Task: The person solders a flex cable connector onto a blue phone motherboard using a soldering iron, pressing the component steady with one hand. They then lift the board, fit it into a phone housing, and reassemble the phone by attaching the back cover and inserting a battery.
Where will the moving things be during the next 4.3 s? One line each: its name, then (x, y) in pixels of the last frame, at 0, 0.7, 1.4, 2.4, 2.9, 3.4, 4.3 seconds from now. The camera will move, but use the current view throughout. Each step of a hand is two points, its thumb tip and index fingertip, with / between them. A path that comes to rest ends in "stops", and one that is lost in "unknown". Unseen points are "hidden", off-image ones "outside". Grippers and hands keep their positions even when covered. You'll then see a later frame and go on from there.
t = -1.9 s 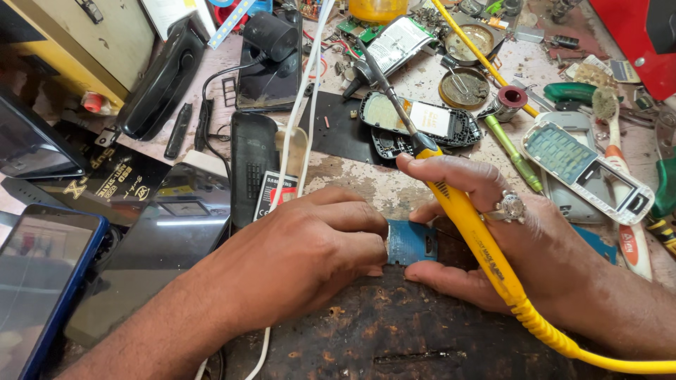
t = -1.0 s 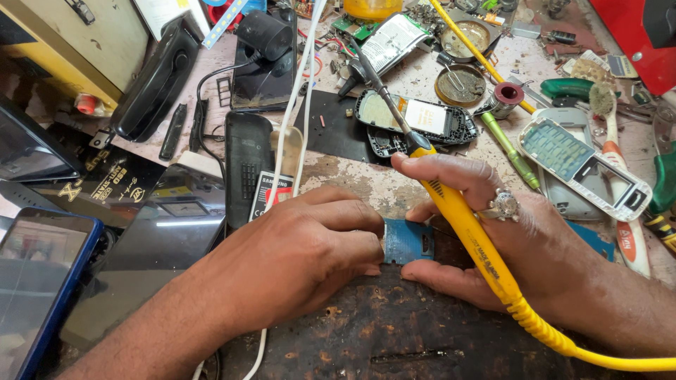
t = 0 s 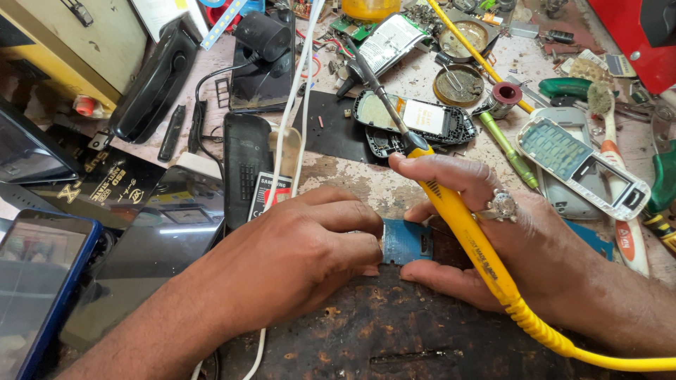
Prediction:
yellow soldering iron: (449, 204) (412, 237) (443, 268) (518, 270) (511, 345) (517, 369) outside
blue phone motherboard with display: (404, 242) (365, 275) (393, 307) (469, 307) outside outside outside
left hand: (372, 278)/(367, 260) (321, 320)/(320, 301) (352, 349)/(352, 331) (425, 346)/(427, 332) outside outside outside
right hand: (418, 267)/(410, 154) (379, 311)/(365, 198) (408, 337)/(396, 221) (477, 338)/(475, 227) outside/(465, 294) outside/(471, 323) outside

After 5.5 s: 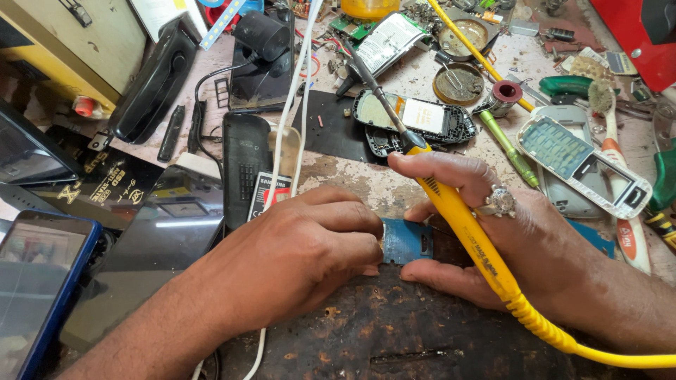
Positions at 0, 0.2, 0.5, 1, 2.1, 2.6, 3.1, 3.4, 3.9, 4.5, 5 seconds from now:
yellow soldering iron: (448, 202) (513, 219) (639, 120) (481, 153) (401, 30) (383, 9) (406, 3) outside outside outside outside
blue phone motherboard with display: (404, 242) (410, 269) (415, 274) (300, 230) (297, 113) (299, 96) (312, 83) (311, 75) (318, 57) (322, 49) (302, 51)
left hand: (370, 285)/(367, 267) (374, 309)/(376, 291) (378, 310)/(386, 292) (291, 252)/(305, 228) (271, 144)/(277, 122) (273, 126)/(279, 104) (288, 113)/(296, 91) (287, 103)/(294, 83) (294, 83)/(302, 64) (295, 76)/(302, 59) (278, 78)/(289, 61)
right hand: (412, 279)/(402, 161) (440, 266)/(449, 158) (590, 127)/(620, 55) (530, 131)/(537, 134) outside/(431, 1) outside outside outside outside outside outside

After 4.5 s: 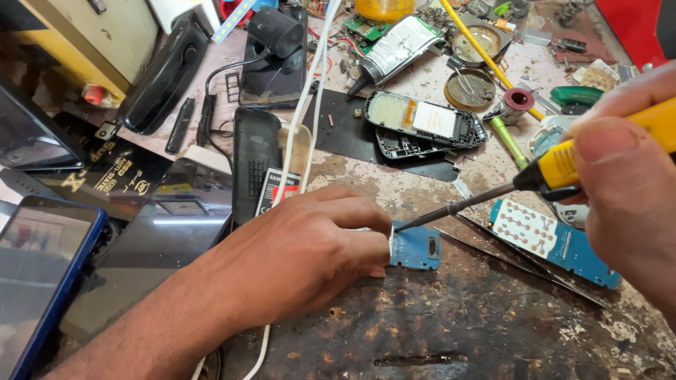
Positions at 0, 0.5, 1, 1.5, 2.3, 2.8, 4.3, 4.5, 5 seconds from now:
yellow soldering iron: (562, 166) (539, 170) (530, 178) (531, 182) (539, 187) (573, 181) (602, 187) (603, 187) (603, 198)
blue phone motherboard with display: (411, 246) (381, 248) (372, 253) (365, 255) (353, 257) (347, 255) (351, 242) (356, 240) (363, 246)
left hand: (368, 281)/(383, 262) (344, 282)/(363, 264) (338, 290)/(352, 269) (334, 293)/(342, 270) (328, 289)/(338, 239) (323, 293)/(342, 228) (331, 280)/(337, 223) (336, 279)/(340, 224) (348, 283)/(351, 223)
right hand: (580, 145)/(593, 140) (548, 147)/(567, 154) (538, 159)/(559, 164) (538, 164)/(554, 171) (555, 169)/(557, 183) (566, 169)/(565, 185) (583, 168)/(586, 180) (586, 167)/(588, 180) (589, 174)/(588, 187)

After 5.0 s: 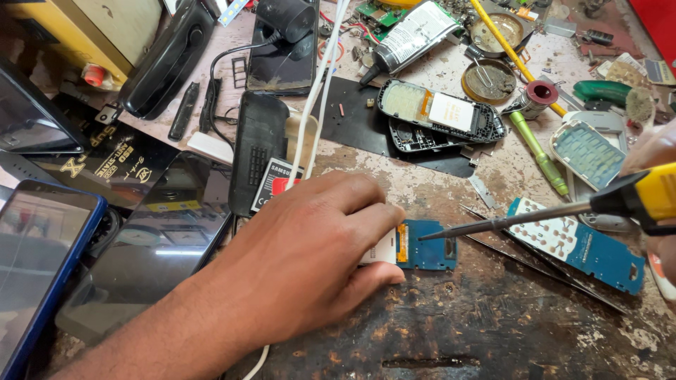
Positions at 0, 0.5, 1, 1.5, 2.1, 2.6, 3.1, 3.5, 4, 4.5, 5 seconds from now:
yellow soldering iron: (644, 196) (642, 185) (655, 194) (652, 201) (648, 204) (631, 196) (614, 191) (610, 194) (605, 205) outside outside
blue phone motherboard with display: (415, 244) (403, 233) (400, 232) (405, 238) (406, 244) (397, 245) (394, 247) (392, 248) (379, 254) (390, 269) (406, 348)
left hand: (399, 283)/(401, 219) (386, 273)/(377, 209) (381, 276)/(375, 209) (387, 269)/(381, 210) (369, 248)/(383, 221) (381, 286)/(375, 218) (378, 283)/(372, 221) (377, 281)/(369, 225) (364, 288)/(356, 229) (363, 305)/(361, 238) (364, 373)/(373, 301)
right hand: (630, 171)/(626, 184) (637, 170)/(631, 183) (649, 175)/(640, 189) (653, 175)/(640, 189) (655, 171)/(638, 185) (651, 170)/(632, 183) (651, 173)/(627, 186) (639, 178)/(623, 180) (655, 180)/(626, 188) outside outside

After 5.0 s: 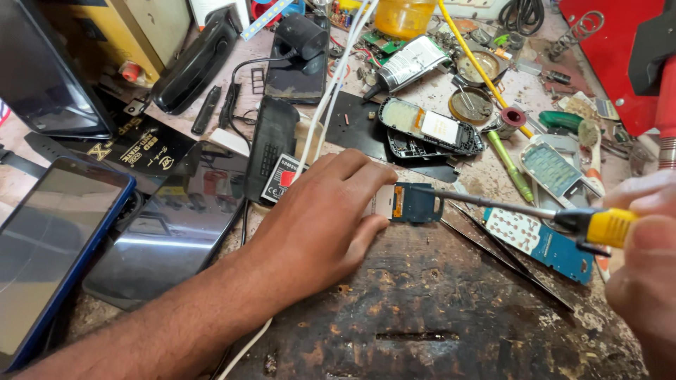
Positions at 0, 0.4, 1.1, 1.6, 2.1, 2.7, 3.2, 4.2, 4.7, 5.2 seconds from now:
yellow soldering iron: (609, 227) (588, 237) (574, 243) (577, 239) (583, 238) (586, 233) (593, 231) (595, 228) stops
blue phone motherboard with display: (408, 202) (409, 204) (410, 207) (416, 205) (420, 203) (419, 202) (421, 201) stops
left hand: (381, 222)/(389, 173) (383, 221)/(390, 178) (386, 226)/(391, 181) (392, 225)/(397, 181) (397, 224)/(401, 179) stops
right hand: (643, 231)/(630, 225) (617, 236)/(620, 230) (596, 246)/(608, 230) (605, 243)/(618, 234) (608, 242)/(623, 233) (611, 243)/(621, 232) (619, 234)/(626, 226) (629, 233)/(632, 224) (631, 234)/(633, 226) (630, 236)/(627, 231)

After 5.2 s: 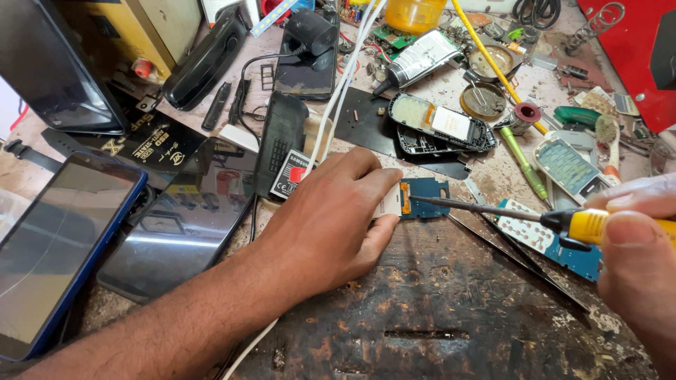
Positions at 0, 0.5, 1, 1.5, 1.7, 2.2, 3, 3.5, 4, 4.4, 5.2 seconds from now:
right hand: (618, 234)/(618, 230) (621, 232)/(617, 229) (624, 227)/(621, 226) (622, 233)/(617, 230) (622, 235)/(620, 233) (623, 235)/(617, 233) (629, 228)/(623, 224) (621, 219)/(613, 220) (630, 226)/(621, 224) (620, 227)/(614, 229) (618, 230)/(614, 231)

